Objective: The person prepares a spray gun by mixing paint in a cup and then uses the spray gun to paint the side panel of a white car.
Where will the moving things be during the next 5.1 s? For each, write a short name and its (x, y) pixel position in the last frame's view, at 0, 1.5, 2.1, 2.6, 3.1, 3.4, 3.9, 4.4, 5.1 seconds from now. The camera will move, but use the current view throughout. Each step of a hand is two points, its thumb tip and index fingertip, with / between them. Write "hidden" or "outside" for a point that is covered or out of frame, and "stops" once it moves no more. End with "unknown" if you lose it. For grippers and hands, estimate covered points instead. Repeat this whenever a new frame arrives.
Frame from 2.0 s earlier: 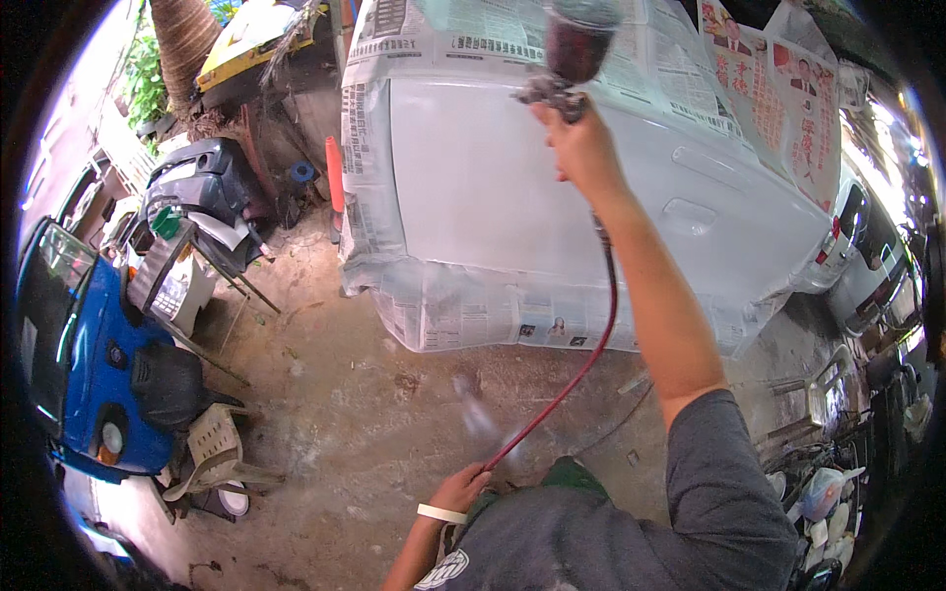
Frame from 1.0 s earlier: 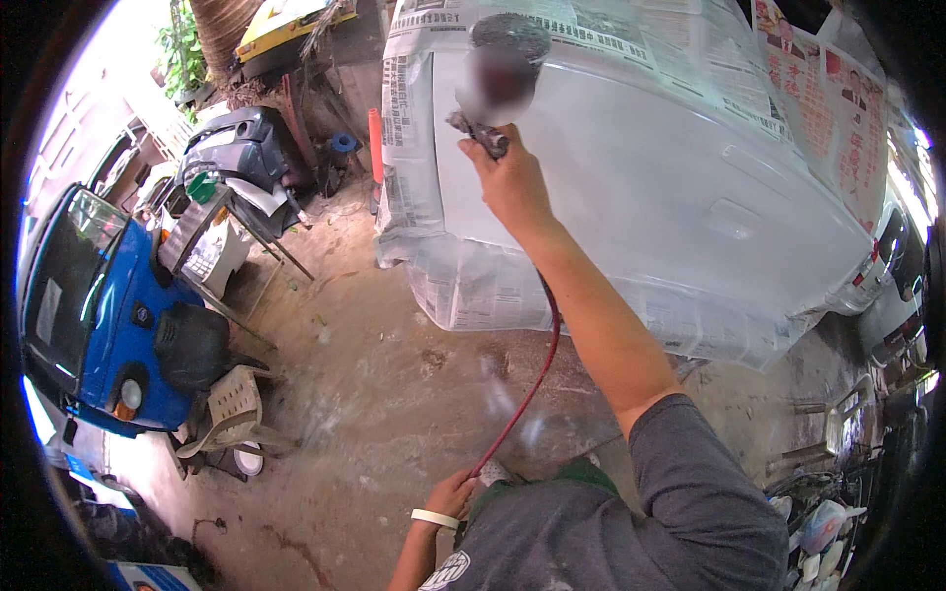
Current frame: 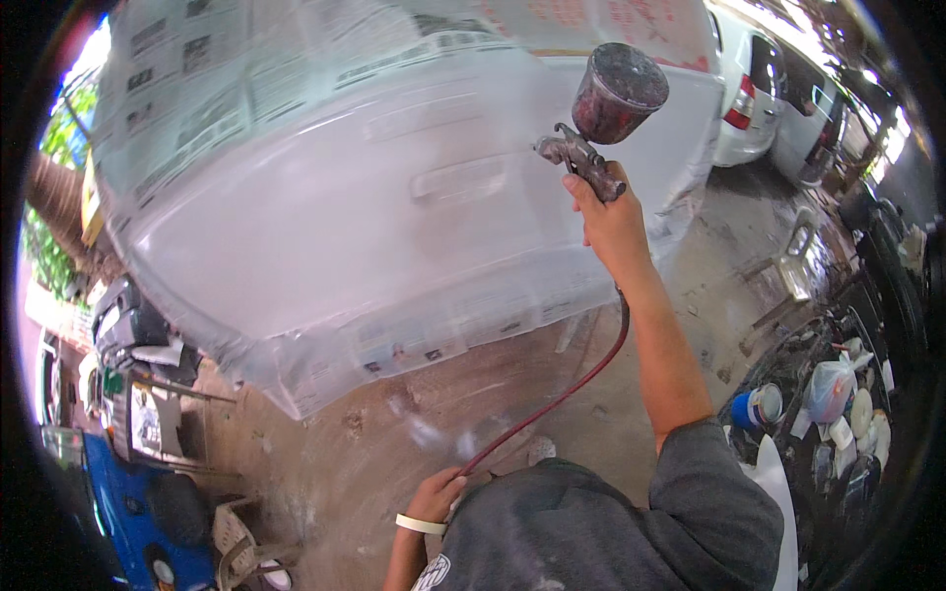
spray gun with paint cup: (594, 130) (705, 140) (338, 190) (169, 286) (358, 200) (563, 162) (723, 157) (750, 160) (577, 188)
red air hose: (566, 394) (635, 367) (458, 424) (368, 451) (459, 427) (542, 401) (652, 345) (669, 338) (554, 411)
left hand: (462, 479)/(467, 474) (520, 453)/(518, 446) (388, 519)/(395, 515) (360, 535)/(370, 534) (391, 507)/(398, 506) (444, 478)/(447, 477) (542, 433)/(538, 431) (572, 421)/(567, 412) (438, 484)/(444, 481)
right hand: (567, 178)/(587, 186) (683, 165)/(685, 175) (328, 246)/(358, 242) (180, 329)/(196, 312) (344, 257)/(375, 247) (537, 206)/(556, 211) (705, 176)/(708, 185) (729, 173)/(731, 184) (558, 232)/(567, 229)

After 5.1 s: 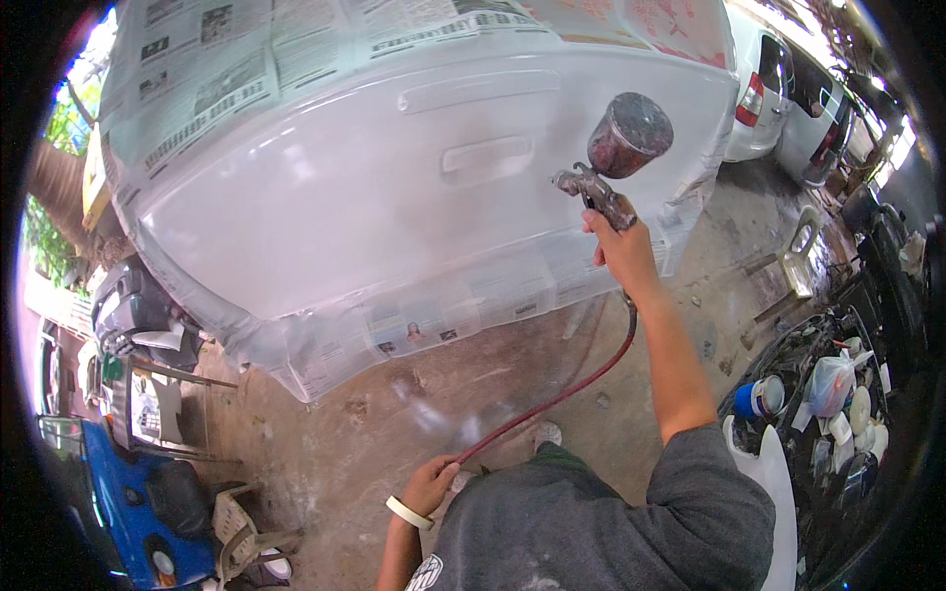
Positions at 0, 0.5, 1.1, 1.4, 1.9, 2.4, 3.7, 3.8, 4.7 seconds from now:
spray gun with paint cup: (608, 168) (523, 184) (251, 246) (189, 281) (341, 228) (572, 211) (760, 167) (758, 169) (510, 227)
red air hose: (572, 392) (495, 417) (397, 433) (367, 444) (430, 431) (505, 408) (673, 317) (670, 320) (504, 429)
left hand: (456, 466)/(460, 463) (397, 495)/(402, 491) (371, 526)/(378, 522) (367, 531)/(374, 526) (385, 511)/(392, 510) (418, 484)/(423, 484) (589, 403)/(582, 389) (585, 405)/(577, 391) (405, 505)/(412, 500)
right hand: (589, 210)/(596, 209) (488, 233)/(511, 232) (253, 298)/(275, 281) (195, 320)/(212, 302) (326, 280)/(352, 267) (532, 248)/(546, 238) (739, 174)/(742, 182) (737, 175)/(741, 183) (486, 277)/(490, 267)

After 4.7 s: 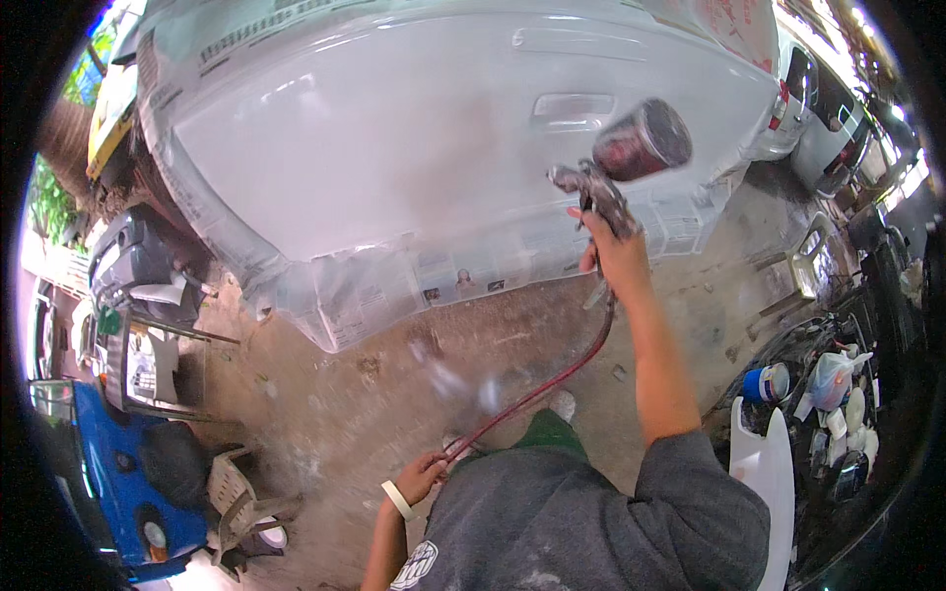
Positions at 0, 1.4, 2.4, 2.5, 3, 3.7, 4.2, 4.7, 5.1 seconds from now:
spray gun with paint cup: (610, 171) (272, 256) (637, 162) (669, 164) (758, 170) (780, 176) (731, 177) (536, 180) (312, 216)
red air hose: (550, 384) (397, 397) (548, 381) (569, 374) (662, 330) (687, 305) (648, 341) (522, 387) (424, 411)
left hand: (444, 465)/(448, 460) (414, 439)/(405, 426) (456, 451)/(452, 448) (475, 443)/(470, 440) (575, 394)/(563, 392) (600, 376)/(590, 371) (543, 407)/(537, 406) (443, 464)/(442, 460) (406, 501)/(407, 500)
right hand: (586, 215)/(582, 209) (258, 308)/(271, 277) (611, 189)/(621, 197) (646, 188)/(653, 198) (743, 181)/(743, 187) (764, 175)/(761, 187) (713, 191)/(716, 199) (517, 221)/(532, 221) (306, 264)/(326, 252)

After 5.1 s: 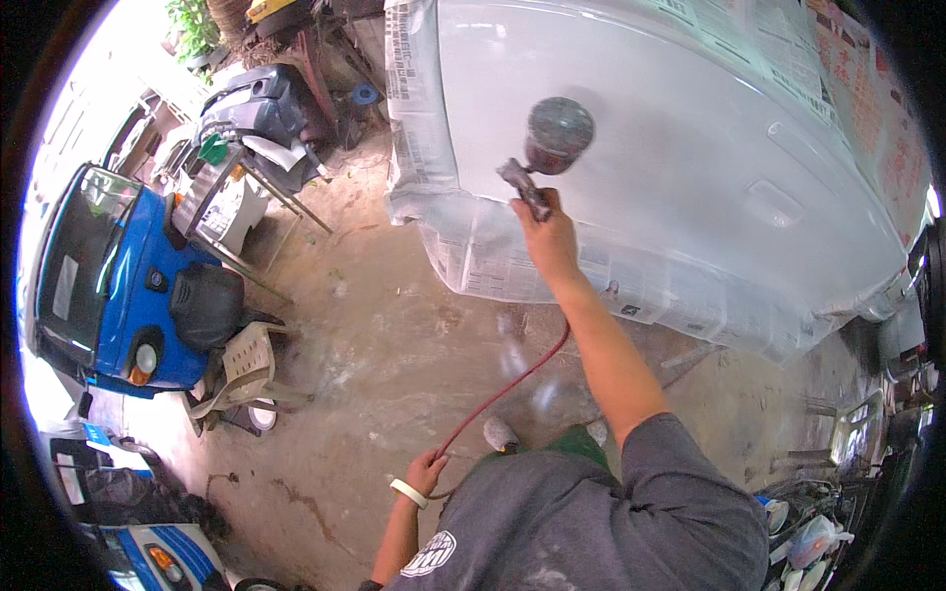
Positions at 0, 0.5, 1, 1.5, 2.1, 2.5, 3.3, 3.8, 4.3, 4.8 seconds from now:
spray gun with paint cup: (541, 164) (605, 189) (786, 287) (842, 325) (858, 340) (848, 333) (729, 261) (540, 185) (560, 198) (750, 284)
red air hose: (510, 386) (537, 390) (648, 410) (729, 408) (759, 401) (749, 407) (619, 410) (517, 386) (524, 389) (632, 412)
left hand: (445, 458)/(444, 457) (468, 445)/(467, 442) (578, 430)/(571, 429) (659, 419)/(648, 419) (688, 417)/(678, 417) (672, 429)/(663, 428) (517, 439)/(516, 441) (454, 454)/(456, 457) (460, 449)/(461, 452) (549, 438)/(545, 440)
right hand: (515, 202)/(534, 202) (580, 225)/(596, 224) (767, 304)/(769, 309) (828, 331)/(827, 337) (845, 337)/(842, 342) (834, 331)/(832, 340) (706, 283)/(714, 286) (520, 219)/(539, 218) (540, 230)/(557, 230) (729, 302)/(733, 308)

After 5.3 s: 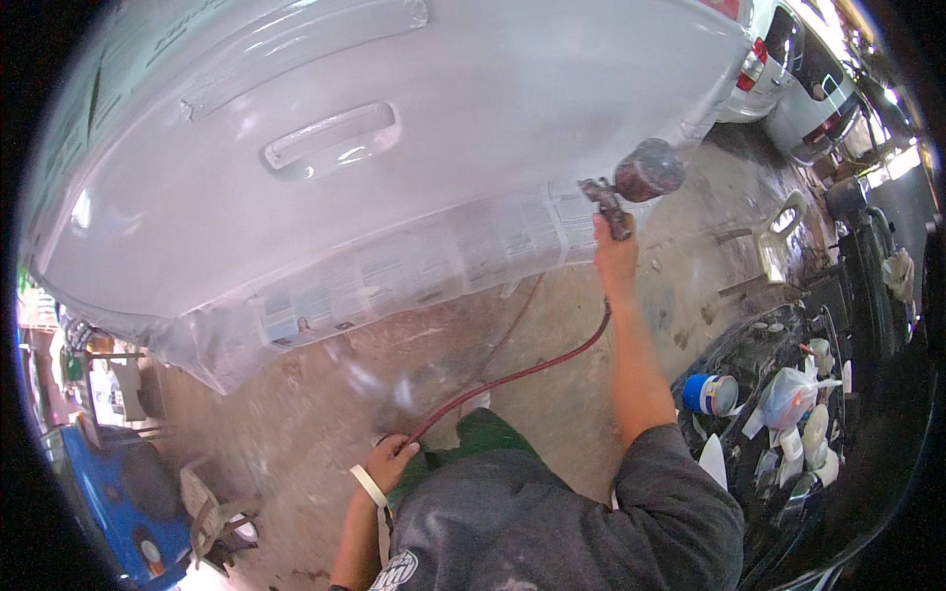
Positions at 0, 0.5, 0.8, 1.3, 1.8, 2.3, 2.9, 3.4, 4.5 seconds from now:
spray gun with paint cup: (625, 191) (693, 179) (690, 179) (654, 189) (440, 236) (222, 296) (169, 326) (292, 282) (674, 195)
red air hose: (523, 374) (574, 340) (572, 342) (540, 369) (416, 429) (321, 449) (295, 453) (355, 452) (561, 348)
left hand: (415, 448)/(412, 446) (461, 427)/(455, 424) (461, 430)/(455, 427) (430, 446)/(427, 445) (337, 491)/(342, 490) (302, 522)/(312, 523) (304, 533)/(313, 535) (312, 510)/(320, 514) (456, 435)/(456, 446)
right hand: (597, 217)/(607, 221) (669, 189)/(671, 198) (666, 189)/(670, 196) (629, 207)/(639, 212) (417, 276)/(440, 269) (225, 334)/(241, 320) (176, 359)/(186, 343) (282, 321)/(303, 312) (648, 202)/(652, 211)

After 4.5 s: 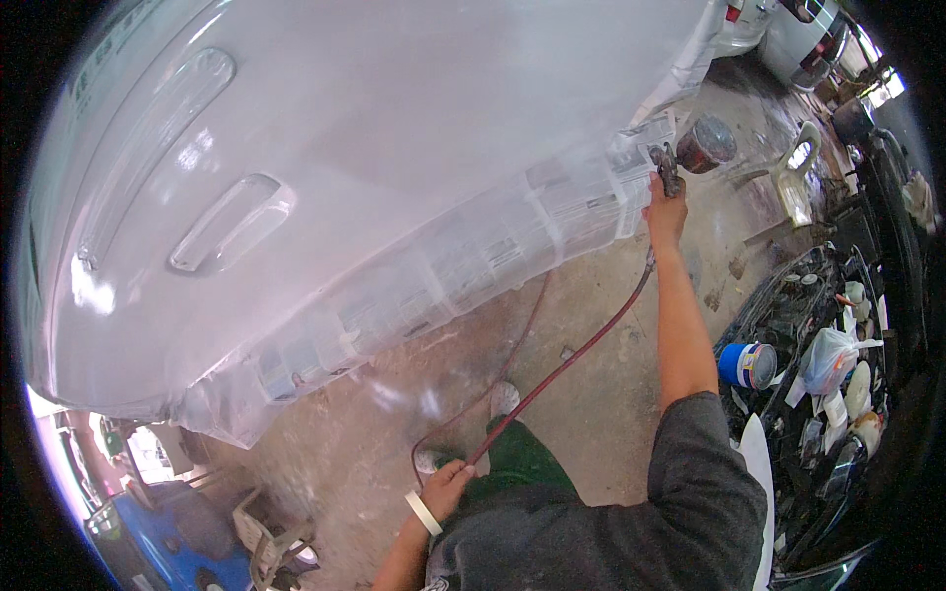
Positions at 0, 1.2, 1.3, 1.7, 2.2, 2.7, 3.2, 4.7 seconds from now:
spray gun with paint cup: (683, 158) (423, 282) (370, 309) (251, 370) (199, 399) (291, 348) (597, 207) (728, 235)
red air hose: (573, 359) (435, 458) (410, 472) (356, 492) (326, 499) (379, 480) (520, 404) (614, 322)
left hand: (469, 469)/(472, 477) (378, 524)/(385, 528) (364, 532)/(372, 536) (345, 552)/(356, 553) (340, 558)/(350, 560) (350, 535)/(358, 541) (446, 490)/(444, 499) (567, 373)/(558, 382)
right hand: (653, 172)/(660, 181) (407, 321)/(431, 308) (362, 347)/(384, 333) (258, 400)/(266, 387) (213, 426)/(217, 413) (288, 384)/(307, 371) (570, 237)/(586, 237) (711, 248)/(707, 244)

